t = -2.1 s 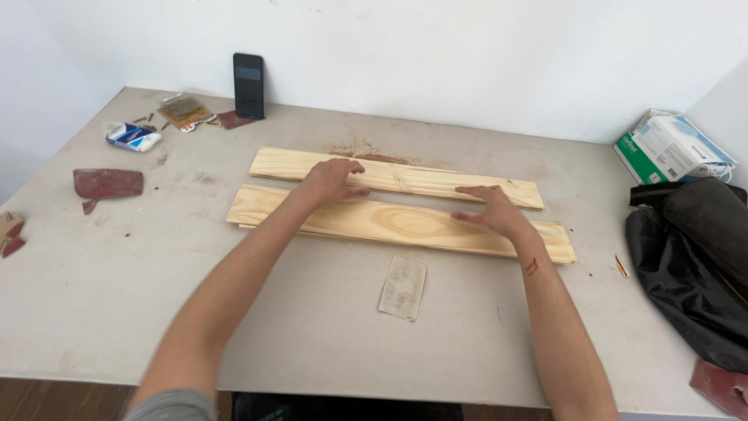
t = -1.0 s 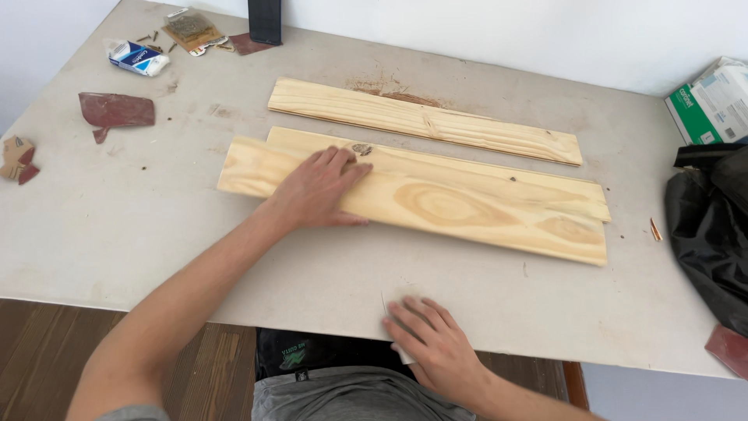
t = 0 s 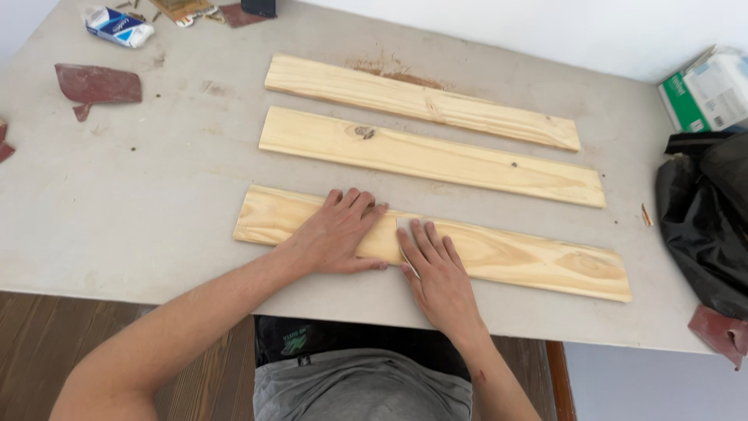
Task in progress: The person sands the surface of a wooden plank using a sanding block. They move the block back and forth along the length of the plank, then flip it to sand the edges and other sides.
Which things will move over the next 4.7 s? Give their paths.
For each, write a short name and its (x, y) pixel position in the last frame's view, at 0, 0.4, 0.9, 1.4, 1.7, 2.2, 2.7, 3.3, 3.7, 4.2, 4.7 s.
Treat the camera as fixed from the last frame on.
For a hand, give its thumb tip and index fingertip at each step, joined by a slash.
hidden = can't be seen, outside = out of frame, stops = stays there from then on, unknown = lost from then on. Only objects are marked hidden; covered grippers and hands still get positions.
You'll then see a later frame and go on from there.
pine plank with oval grain pattern: (430, 243) (425, 240) (426, 240) (430, 241) (427, 240) (413, 239) (392, 232) (394, 232) (396, 233) (387, 230) (384, 231)
small gray sandpaper sheet: (414, 241) (459, 242) (480, 240) (480, 237) (424, 244) (426, 240) (452, 239) (457, 244) (468, 246) (467, 245) (420, 240)
left hand: (392, 266)/(381, 210) (391, 266)/(379, 210) (387, 264)/(376, 209) (390, 266)/(380, 209) (381, 269)/(375, 210) (380, 270)/(377, 209) (372, 262)/(374, 204) (388, 266)/(388, 206) (391, 264)/(390, 207) (389, 264)/(387, 203) (391, 270)/(385, 205)
right hand: (401, 263)/(402, 229) (445, 258)/(443, 237) (451, 253)/(461, 224) (459, 252)/(459, 223) (408, 275)/(396, 241) (415, 262)/(411, 229) (436, 259)/(436, 227) (440, 261)/(434, 233) (444, 264)/(440, 236) (442, 268)/(440, 237) (405, 273)/(399, 236)

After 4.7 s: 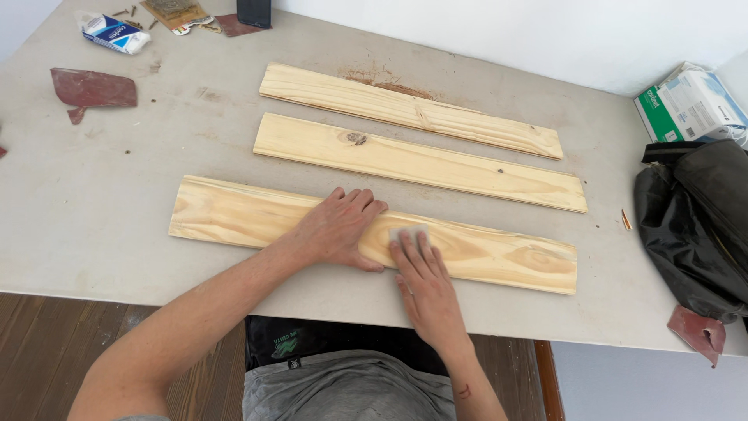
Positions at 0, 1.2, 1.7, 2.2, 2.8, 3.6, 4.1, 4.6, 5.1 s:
pine plank with oval grain pattern: (376, 236) (350, 234) (347, 234) (338, 234) (336, 234) (335, 237) (335, 236) (339, 237) (332, 233)
small gray sandpaper sheet: (411, 246) (425, 237) (416, 240) (472, 247) (419, 245) (439, 241) (443, 235) (441, 240) (435, 254)
right hand: (397, 277)/(391, 241) (420, 260)/(422, 229) (414, 265)/(414, 233) (456, 262)/(462, 236) (404, 276)/(403, 242) (407, 261)/(414, 229) (425, 248)/(435, 219) (431, 255)/(441, 228) (420, 275)/(424, 242)

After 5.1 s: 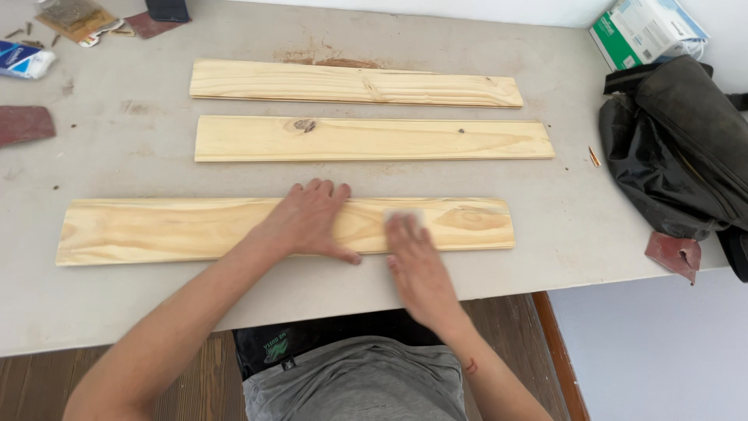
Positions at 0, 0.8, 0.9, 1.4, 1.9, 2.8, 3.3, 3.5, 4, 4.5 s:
pine plank with oval grain pattern: (294, 227) (293, 227) (293, 225) (283, 229) stops
small gray sandpaper sheet: (404, 228) (435, 221) (454, 208) (462, 209) (415, 223) (423, 211) (432, 207) (396, 227) (391, 230) (385, 230)
left hand: (358, 257)/(345, 197) (368, 255)/(361, 199) (368, 255)/(363, 199) (358, 260)/(351, 202) (365, 266)/(360, 201) (372, 252)/(362, 198) (373, 257)/(364, 198) (374, 262)/(361, 199) stops
right hand: (393, 252)/(392, 218) (415, 248)/(408, 216) (428, 227)/(431, 201) (439, 226)/(444, 199) (400, 257)/(394, 221) (411, 227)/(415, 198) (415, 217)/(422, 191) (385, 254)/(381, 221) (382, 260)/(379, 226) (374, 260)/(371, 225)

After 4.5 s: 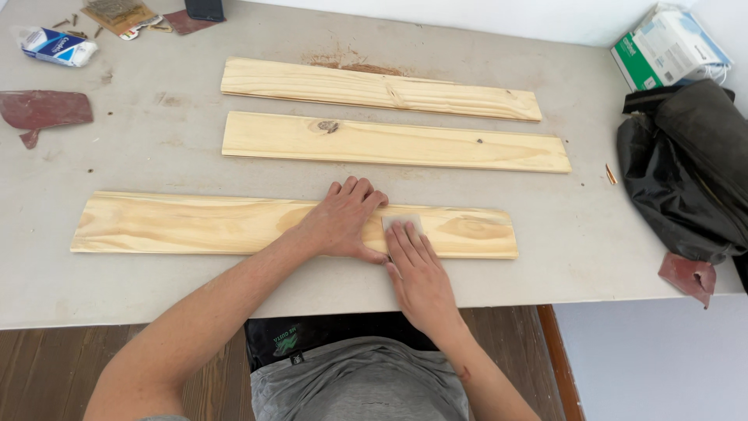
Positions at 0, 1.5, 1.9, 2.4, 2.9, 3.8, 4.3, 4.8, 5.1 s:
pine plank with oval grain pattern: (302, 227) (291, 228) (290, 230) (288, 228) (235, 214) (217, 228) (221, 218) (223, 224) (220, 218)
small gray sandpaper sheet: (403, 233) (440, 224) (498, 223) (494, 228) (435, 233) (411, 229) (501, 243) (462, 224) (453, 242)
left hand: (386, 263)/(381, 205) (395, 260)/(396, 210) (396, 259)/(395, 209) (395, 258)/(396, 207) (385, 263)/(390, 207) (378, 270)/(375, 211) (369, 257)/(385, 183) (366, 276)/(393, 201) (365, 263)/(390, 189)
right hand: (391, 262)/(390, 227) (435, 236)/(439, 210) (479, 236)/(483, 213) (477, 246)/(479, 222) (417, 255)/(421, 226) (412, 255)/(397, 230) (515, 269)/(522, 232) (477, 246)/(467, 201) (471, 262)/(457, 218)

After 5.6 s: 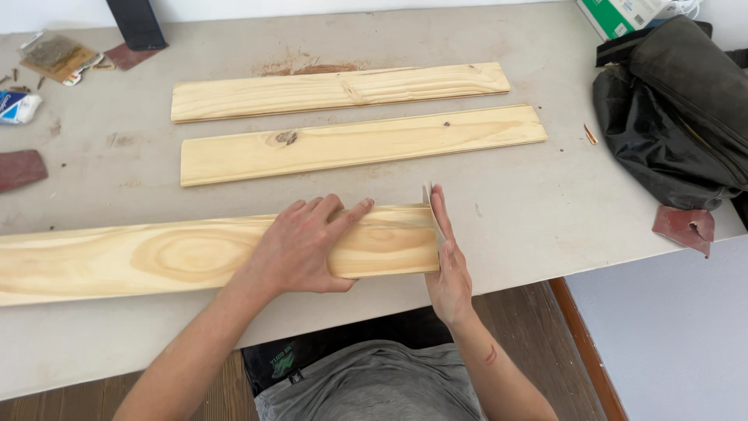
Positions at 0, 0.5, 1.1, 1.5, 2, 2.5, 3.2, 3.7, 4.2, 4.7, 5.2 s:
pine plank with oval grain pattern: (187, 254) (187, 255) (181, 253) (183, 256) (183, 254) (171, 249) (175, 257) (196, 258) (193, 259) (219, 259) (225, 257)
small gray sandpaper sheet: (432, 220) (431, 211) (429, 235) (430, 221) (430, 215) (420, 221) (407, 229) (417, 220) (417, 215) (429, 214) (411, 216)
left hand: (346, 280)/(367, 200) (358, 276)/(369, 201) (351, 276)/(365, 197) (359, 282)/(374, 201) (358, 279)/(373, 200) (352, 270)/(362, 190) (356, 268)/(358, 197) (367, 273)/(353, 212) (339, 276)/(336, 217) (367, 270)/(359, 213) (365, 268)/(360, 208)
right hand: (452, 241)/(437, 194) (449, 229)/(434, 185) (441, 251)/(431, 206) (447, 246)/(437, 202) (442, 238)/(431, 191) (433, 242)/(424, 195) (390, 260)/(393, 219) (397, 243)/(401, 211) (399, 235)/(406, 206) (410, 229)/(419, 204) (404, 231)/(405, 204)

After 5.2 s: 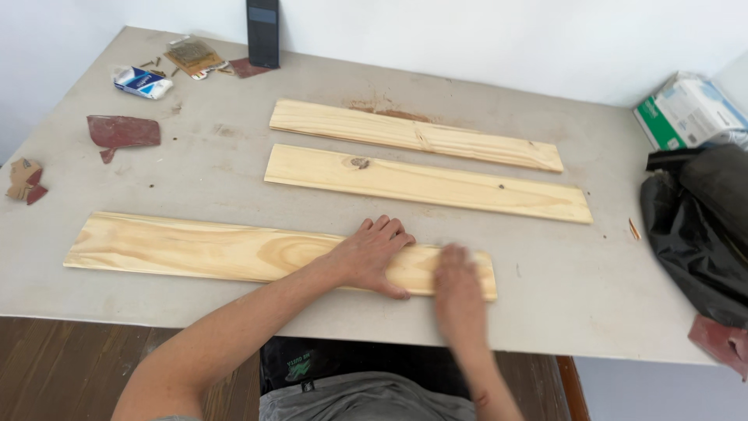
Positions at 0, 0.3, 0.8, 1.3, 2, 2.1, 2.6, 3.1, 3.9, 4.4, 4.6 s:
small gray sandpaper sheet: (455, 263) (461, 265) (435, 269) (431, 276) (486, 265) (484, 264) (476, 268) (550, 250) (468, 251) (461, 242) (457, 240)
right hand: (445, 275)/(451, 250) (446, 286)/(443, 259) (422, 292)/(420, 264) (421, 304)/(420, 271) (473, 281)/(472, 258) (470, 279)/(472, 257) (462, 286)/(465, 261) (546, 243)/(564, 245) (459, 253)/(461, 239) (446, 251)/(454, 229) (442, 255)/(450, 225)

